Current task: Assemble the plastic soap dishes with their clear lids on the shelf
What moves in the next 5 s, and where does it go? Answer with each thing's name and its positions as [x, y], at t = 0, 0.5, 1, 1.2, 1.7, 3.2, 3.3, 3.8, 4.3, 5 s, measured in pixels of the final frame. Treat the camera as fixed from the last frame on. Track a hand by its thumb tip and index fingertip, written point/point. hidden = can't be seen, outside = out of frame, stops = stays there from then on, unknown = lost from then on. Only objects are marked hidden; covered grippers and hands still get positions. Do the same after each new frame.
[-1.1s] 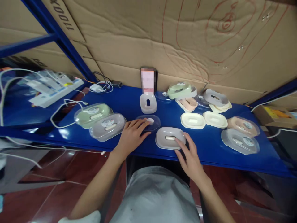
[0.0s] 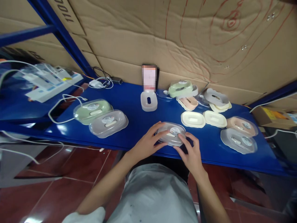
grey soap dish with cream base: [171, 135] [170, 134] [158, 136] [140, 131] [121, 114] stops
clear lid with sticker: [171, 133] [170, 132] [159, 134] [140, 129] [121, 111] stops
lidded grey soap dish: [109, 123] [109, 123] [119, 110] [129, 94] stops
green slotted soap tray: [180, 90] [180, 90] [180, 90] [180, 90] [180, 90] [167, 94] stops
grey slotted soap tray: [190, 92] [190, 92] [190, 92] [190, 92] [188, 93] [191, 127] [187, 131] [187, 133] [162, 138] [159, 139]
cream soap dish base: [193, 120] [193, 120] [193, 120] [193, 120] [193, 120] [193, 120] [195, 131] [188, 141] [162, 140] [159, 141]
clear lid with sticker: [181, 85] [181, 85] [181, 85] [181, 85] [183, 86] [164, 116] [164, 116] [164, 116] [164, 116] [170, 131]
left hand: [166, 143]/[171, 132] [163, 143]/[167, 134] [125, 126]/[126, 116] [131, 125]/[133, 113] [136, 129]/[138, 118] [174, 142]/[177, 132] [175, 146]/[177, 133] [181, 148]/[183, 137] [154, 149]/[156, 145] [149, 147]/[151, 134]
right hand: [177, 146]/[179, 134] [176, 146]/[177, 136] [167, 150]/[164, 140] [154, 141]/[148, 132] [185, 96]/[197, 82] [195, 140]/[194, 132] [193, 143]/[191, 136] [195, 146]/[193, 139] [176, 147]/[169, 138] [176, 145]/[175, 131]

